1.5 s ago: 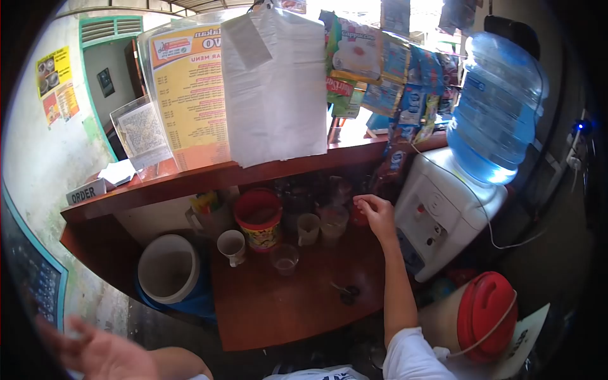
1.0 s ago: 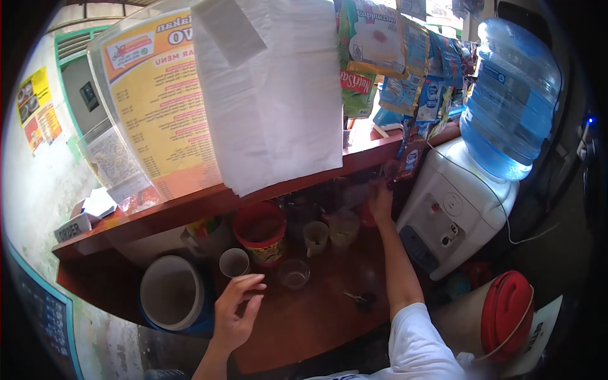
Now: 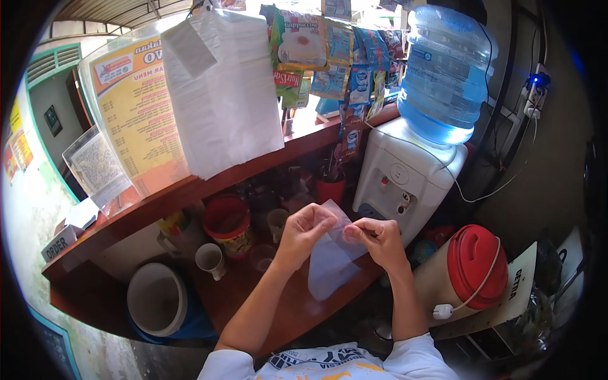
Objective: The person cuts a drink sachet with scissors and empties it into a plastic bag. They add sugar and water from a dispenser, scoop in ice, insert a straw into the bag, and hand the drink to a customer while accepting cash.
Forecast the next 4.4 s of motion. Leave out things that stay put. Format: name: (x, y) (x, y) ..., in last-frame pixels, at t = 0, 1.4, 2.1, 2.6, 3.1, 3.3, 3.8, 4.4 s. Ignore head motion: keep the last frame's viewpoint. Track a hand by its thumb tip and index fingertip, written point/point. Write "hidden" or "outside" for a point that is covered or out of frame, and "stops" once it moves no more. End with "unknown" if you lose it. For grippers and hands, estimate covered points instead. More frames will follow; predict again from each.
clear plastic bag: (333, 255) (298, 307) (299, 321) stops
black-handled scissors: (332, 275) (332, 275) (372, 207) (410, 6) outside outside outside outside
left hand: (334, 221)/(332, 220) (272, 303)/(278, 301) (308, 67)/(312, 47) outside outside outside outside outside
right hand: (350, 230)/(349, 228) (342, 264)/(341, 262) (363, 215)/(375, 211) (410, 17)/(408, 16) outside/(371, 1) outside outside/(362, 1) outside

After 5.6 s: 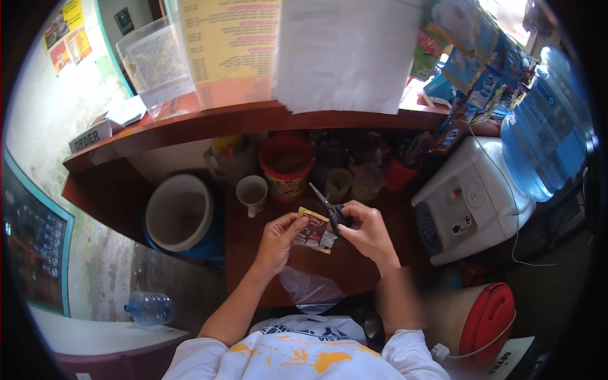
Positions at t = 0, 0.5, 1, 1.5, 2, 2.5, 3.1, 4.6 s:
black-handled scissors: (332, 211) (334, 262) (311, 243) (325, 265) (332, 269) (341, 269) (345, 272) (360, 266)
brown and gold drink sachet: (315, 231) (291, 257) (295, 261) (296, 257) (310, 263) (326, 266) (330, 272) (297, 256)
left hand: (303, 220)/(310, 220) (279, 241)/(282, 243) (286, 251)/(287, 248) (287, 246)/(288, 244) (302, 250)/(302, 250) (321, 253)/(321, 253) (329, 259)/(329, 259) (285, 280)/(287, 273)
right hand: (340, 226)/(340, 222) (335, 276)/(343, 265) (317, 257)/(319, 250) (327, 281)/(342, 275) (338, 281)/(347, 275) (342, 281)/(352, 279) (341, 279)/(347, 278) (301, 263)/(299, 254)

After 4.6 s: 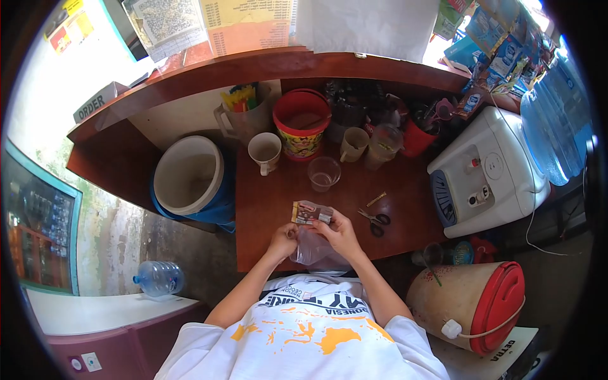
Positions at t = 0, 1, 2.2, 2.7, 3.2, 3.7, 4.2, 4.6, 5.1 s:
clear plastic bag: (316, 249) (323, 235) (328, 235) (317, 233) (306, 226) (291, 224) (282, 192) (292, 161) (293, 157)
brown and gold drink sachet: (312, 214) (321, 235) (327, 220) (317, 219) (309, 215) (367, 201) stops
clear plastic cup: (324, 174) (324, 174) (324, 174) (324, 174) (324, 174) (324, 174) (324, 172) (345, 168) (349, 166)
left hand: (297, 243)/(299, 235) (307, 235)/(323, 221) (316, 221)/(332, 209) (306, 218)/(316, 214) (295, 216)/(304, 206) (277, 221)/(282, 208) (269, 190)/(274, 175) (285, 155)/(289, 147) (288, 146)/(297, 137)
right hand: (316, 222)/(313, 213) (335, 243)/(332, 230) (333, 227)/(334, 214) (325, 225)/(325, 217) (312, 217)/(313, 207) (372, 198)/(367, 194) (329, 193)/(334, 175) (351, 175)/(351, 163) (307, 110)/(305, 106)

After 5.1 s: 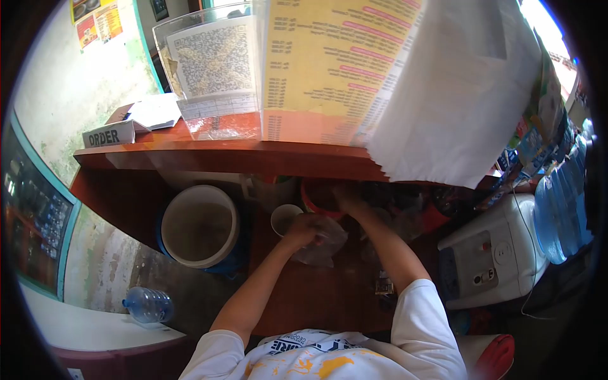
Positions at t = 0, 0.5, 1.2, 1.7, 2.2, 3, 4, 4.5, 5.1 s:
clear plastic bag: (321, 242) (319, 242) (318, 242) (320, 246) (320, 244) (319, 245) (382, 281) (451, 277) (458, 261)
sugar spoon: hidden hidden (332, 198) (334, 220) (335, 213) (337, 203) hidden hidden hidden
left hand: (317, 229)/(327, 220) (317, 223)/(324, 218) (311, 227)/(324, 215) (313, 222)/(322, 213) (313, 225)/(324, 215) (314, 225)/(327, 216) (374, 280)/(395, 267) (450, 259)/(459, 261) (466, 245)/(475, 244)
right hand: (335, 185)/(333, 180) (333, 185)/(334, 174) (354, 203)/(349, 201) (361, 223)/(353, 219) (332, 189)/(334, 185) (362, 209)/(356, 206) (387, 290)/(384, 285) (463, 285)/(463, 275) (471, 267)/(478, 257)

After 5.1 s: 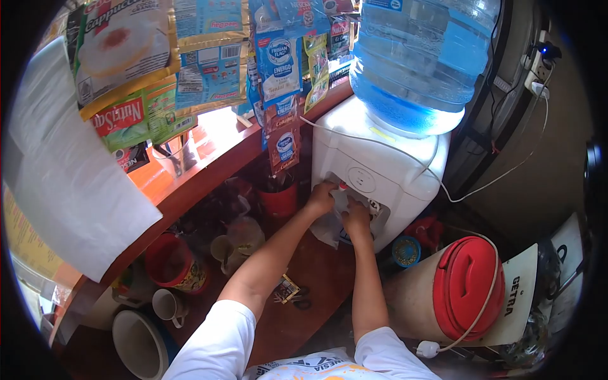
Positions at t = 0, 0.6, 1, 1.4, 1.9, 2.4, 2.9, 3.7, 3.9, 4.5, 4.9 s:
clear plastic bag: (331, 218) (334, 217) (334, 217) (333, 218) (331, 226) (313, 255) (285, 297) (273, 285) (277, 279) (306, 263) (310, 251)
left hand: (326, 197)/(338, 187) (328, 191)/(341, 180) (329, 193)/(342, 181) (329, 189)/(341, 178) (320, 211)/(327, 209) (289, 241)/(302, 240) (265, 279)/(282, 277) (232, 301)/(242, 287) (236, 299)/(245, 284) (277, 277)/(295, 260) (278, 258)/(292, 241)
right hand: (348, 213)/(350, 197) (348, 208)/(352, 190) (347, 209)/(352, 191) (346, 210)/(352, 192) (347, 222)/(347, 217) (324, 270)/(315, 266) (328, 278)/(322, 270) (319, 292)/(310, 285) (322, 287)/(312, 283) (340, 273)/(337, 269) (343, 262)/(342, 260)

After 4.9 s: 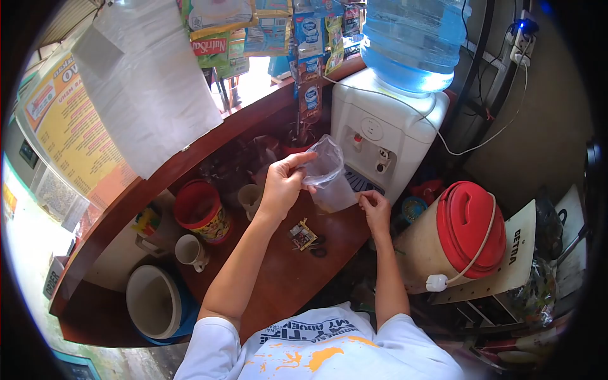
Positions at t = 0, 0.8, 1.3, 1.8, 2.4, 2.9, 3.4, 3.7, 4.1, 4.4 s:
clear plastic bag: (330, 177) (341, 167) (348, 167) (365, 191) (370, 183) stops
left hand: (305, 168)/(317, 154) (328, 151)/(339, 140) (338, 159)/(351, 148) (355, 173)/(369, 169) (377, 162)/(381, 159) stops
right hand: (357, 198)/(356, 198) (358, 200)/(356, 194) (380, 171)/(378, 173) (383, 187)/(378, 180) (382, 180)/(389, 164) (384, 177)/(387, 164) stops

